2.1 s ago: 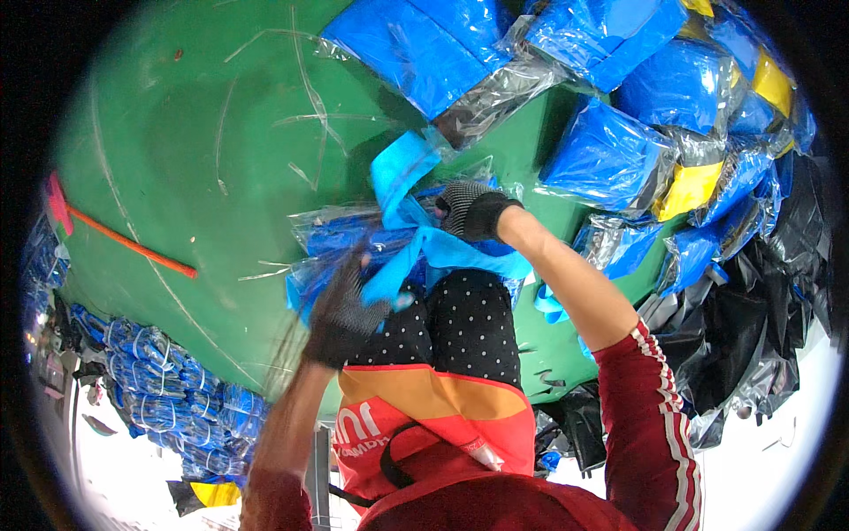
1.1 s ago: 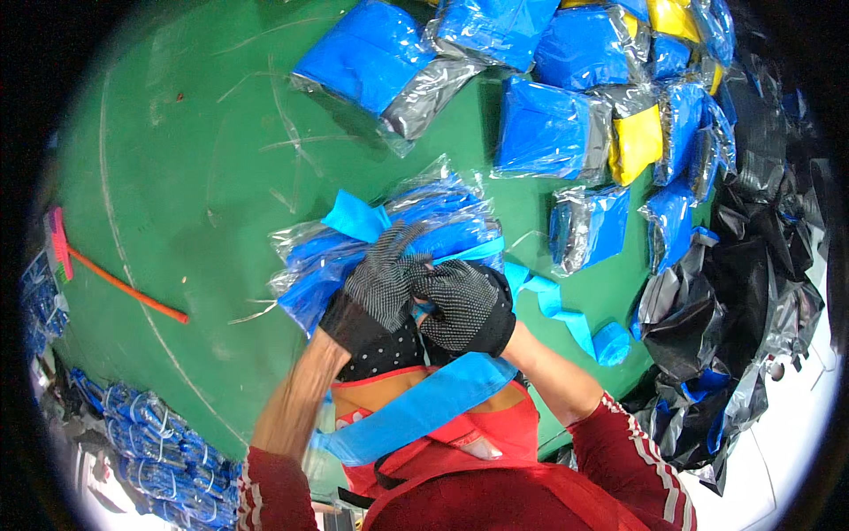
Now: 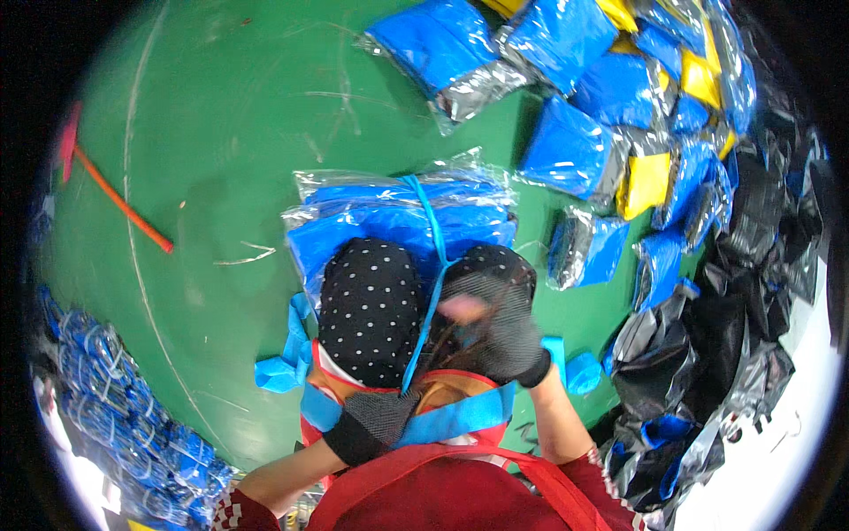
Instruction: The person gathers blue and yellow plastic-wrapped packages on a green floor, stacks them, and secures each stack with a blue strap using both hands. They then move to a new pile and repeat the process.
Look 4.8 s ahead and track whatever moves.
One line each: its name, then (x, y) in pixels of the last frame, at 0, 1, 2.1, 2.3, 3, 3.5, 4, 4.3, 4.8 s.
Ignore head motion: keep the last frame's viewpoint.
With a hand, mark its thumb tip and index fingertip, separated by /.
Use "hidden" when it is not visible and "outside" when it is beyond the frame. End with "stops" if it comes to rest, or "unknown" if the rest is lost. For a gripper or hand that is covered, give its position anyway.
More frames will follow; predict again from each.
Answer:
stack of blue wrapped packages: (398, 223) (382, 238) (391, 217) stops
long blue strap: (444, 418) (349, 379) (272, 293) (276, 290) (292, 306) (279, 320) (295, 273) (292, 268) (275, 272)
left hand: (402, 404)/(407, 394) (315, 303)/(347, 279) (299, 260)/(301, 256) (291, 241)/(301, 235) (311, 302)/(314, 306) (250, 318)/(240, 309) (296, 290)/(304, 281) (324, 291)/(322, 282) (320, 299)/(319, 295)
right hand: (476, 330)/(466, 304) (368, 179)/(368, 175) (294, 283)/(294, 268) (288, 274)/(290, 263) (303, 280)/(309, 278) (282, 294)/(289, 278) (300, 299)/(302, 296) (298, 290)/(290, 287) (320, 315)/(314, 311)

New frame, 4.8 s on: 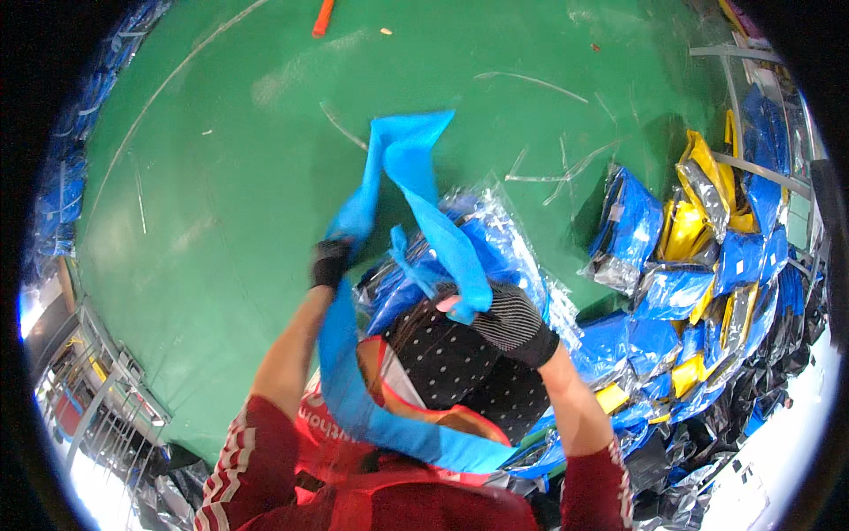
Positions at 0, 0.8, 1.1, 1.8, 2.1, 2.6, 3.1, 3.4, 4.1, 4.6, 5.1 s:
long blue strap: (371, 186) (370, 181) (384, 171) (375, 171) (378, 173) (361, 195) (363, 183) (352, 206) (338, 237) (331, 298) (334, 299)
left hand: (353, 246)/(354, 241) (402, 179)/(410, 193) (395, 195)/(389, 211) (369, 196)/(365, 198) (380, 206)/(374, 206) (396, 224)/(404, 227) (388, 221)/(394, 218) (381, 260)/(378, 254) (412, 250)/(417, 243) (412, 238)/(416, 230) (408, 241)/(414, 233)
right hand: (453, 304)/(439, 290) (413, 229)/(407, 247) (434, 264)/(425, 281) (439, 263)/(430, 273) (438, 286)/(434, 293) (396, 165)/(397, 173) (411, 257)/(415, 252) (419, 236)/(426, 244) (434, 253)/(428, 236) (436, 241)/(441, 222) (432, 240)/(441, 226)

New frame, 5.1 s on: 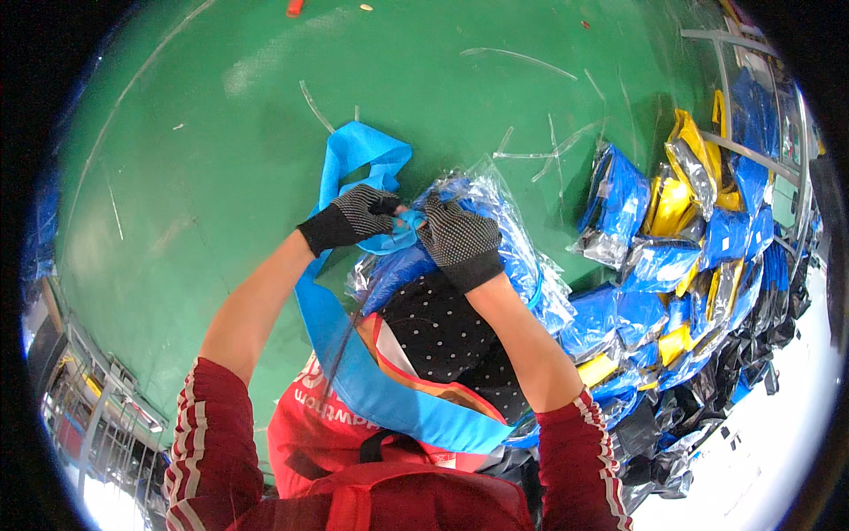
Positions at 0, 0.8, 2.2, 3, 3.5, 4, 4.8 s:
stack of blue wrapped packages: (478, 252) (478, 252) (478, 252) (474, 274) (459, 278) (469, 285) (474, 300)
long blue strap: (325, 292) (322, 297) (354, 175) (371, 191) stops
left hand: (397, 226)/(402, 216) (383, 201)/(396, 191) (384, 181)/(380, 170) (442, 284)/(467, 250) (424, 287)/(440, 259) (375, 310)/(369, 251) (448, 252)/(482, 217)
right hand: (422, 224)/(430, 208) (419, 227)/(425, 224) (382, 269)/(379, 266) (515, 343)/(536, 332) (495, 340)/(507, 337) (429, 264)/(450, 253) (535, 351)/(573, 350)

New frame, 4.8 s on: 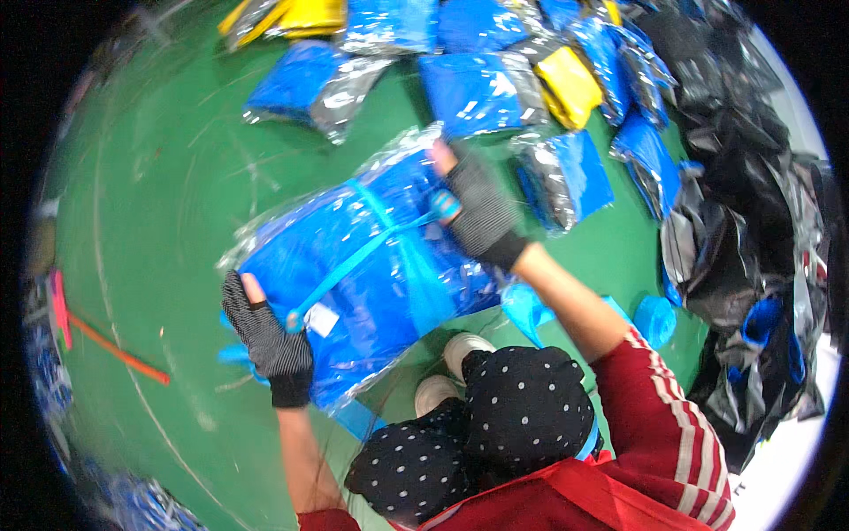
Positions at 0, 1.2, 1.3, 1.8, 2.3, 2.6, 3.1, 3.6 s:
stack of blue wrapped packages: (371, 272) (359, 258) (359, 258) (359, 258) (359, 258) (359, 258) (189, 357) (159, 377)
long blue strap: (531, 312) (531, 312) (531, 312) (325, 431) (388, 452) (370, 436) (370, 436) (570, 373)
black scissors: hidden hidden hidden (359, 405) (326, 391) (507, 207) (514, 204) (520, 201)
left hand: (284, 316)/(241, 289) (225, 367)/(216, 352) (225, 346)/(218, 334) (279, 430)/(281, 413) (385, 452)/(378, 433) (297, 371)/(276, 355) (253, 385)/(239, 374) (487, 335)/(473, 310)
right hand: (423, 205)/(424, 143) (573, 396)/(559, 401) (604, 377)/(597, 381) (391, 409)/(367, 393) (349, 396)/(360, 392) (489, 212)/(490, 209) (280, 392)/(269, 373) (516, 211)/(508, 217)

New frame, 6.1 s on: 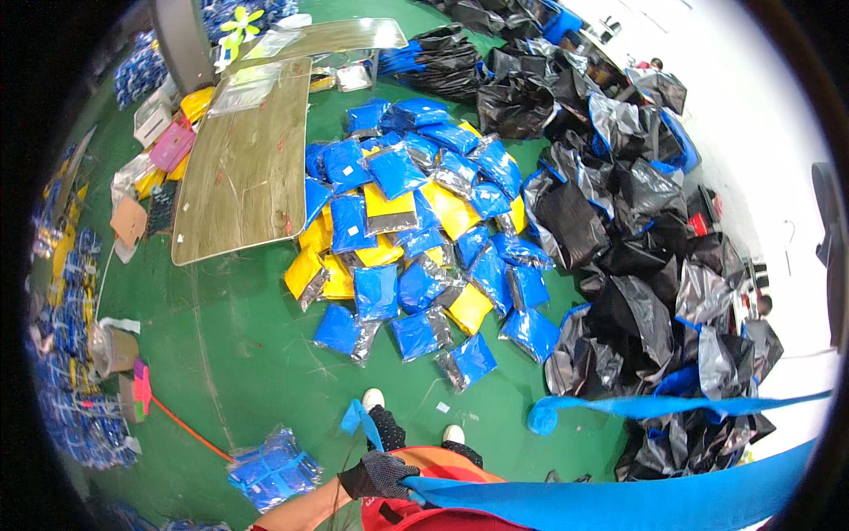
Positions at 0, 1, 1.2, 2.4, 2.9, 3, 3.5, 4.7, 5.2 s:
long blue strap: (570, 502) (469, 410) stops
black scissors: hidden hidden (548, 476) (536, 464) (531, 435) (525, 431) (541, 408) (546, 332) hidden
blue wrapped package with label: (528, 285) (528, 285) (528, 285) (528, 285) (528, 285) (528, 285) (528, 285) (534, 287) (356, 334)
left hand: (411, 498)/(412, 478) outside unknown

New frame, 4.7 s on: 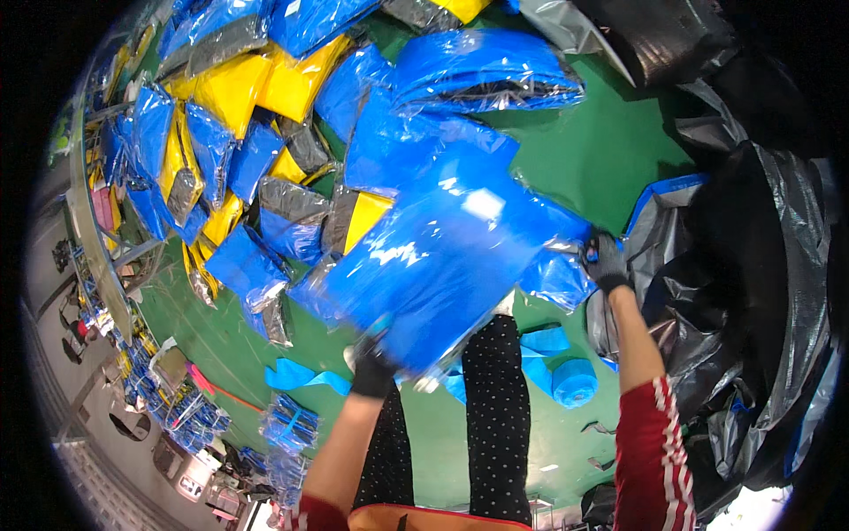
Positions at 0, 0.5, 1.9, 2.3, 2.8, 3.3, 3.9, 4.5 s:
black scissors: (588, 250) hidden hidden hidden hidden (229, 230) outside hidden
blue wrapped package with label: (435, 259) (214, 383) hidden hidden (112, 381) stops
blue wrapped package: (560, 259) (539, 277) (221, 326) (221, 326) (221, 326) hidden hidden hidden
blue wrapped package: (411, 146) (411, 146) (417, 157) (401, 145) (250, 369) (223, 332) stops
blue wrapped package: (484, 73) (484, 73) (484, 72) (526, 73) (232, 285) (203, 320) stops
left hand: (382, 333)/(390, 309) (235, 412)/(240, 402) (447, 189)/(446, 192) (426, 185)/(413, 192) (235, 407)/(238, 407) (223, 381)/(230, 370) (229, 7)/(228, 5) (218, 1)/outside
right hand: (581, 257)/(594, 235) (575, 283)/(583, 267) (563, 108)/(560, 95) (632, 137)/(634, 131) (270, 249)/(280, 235) (224, 255)/(231, 228) outside outside

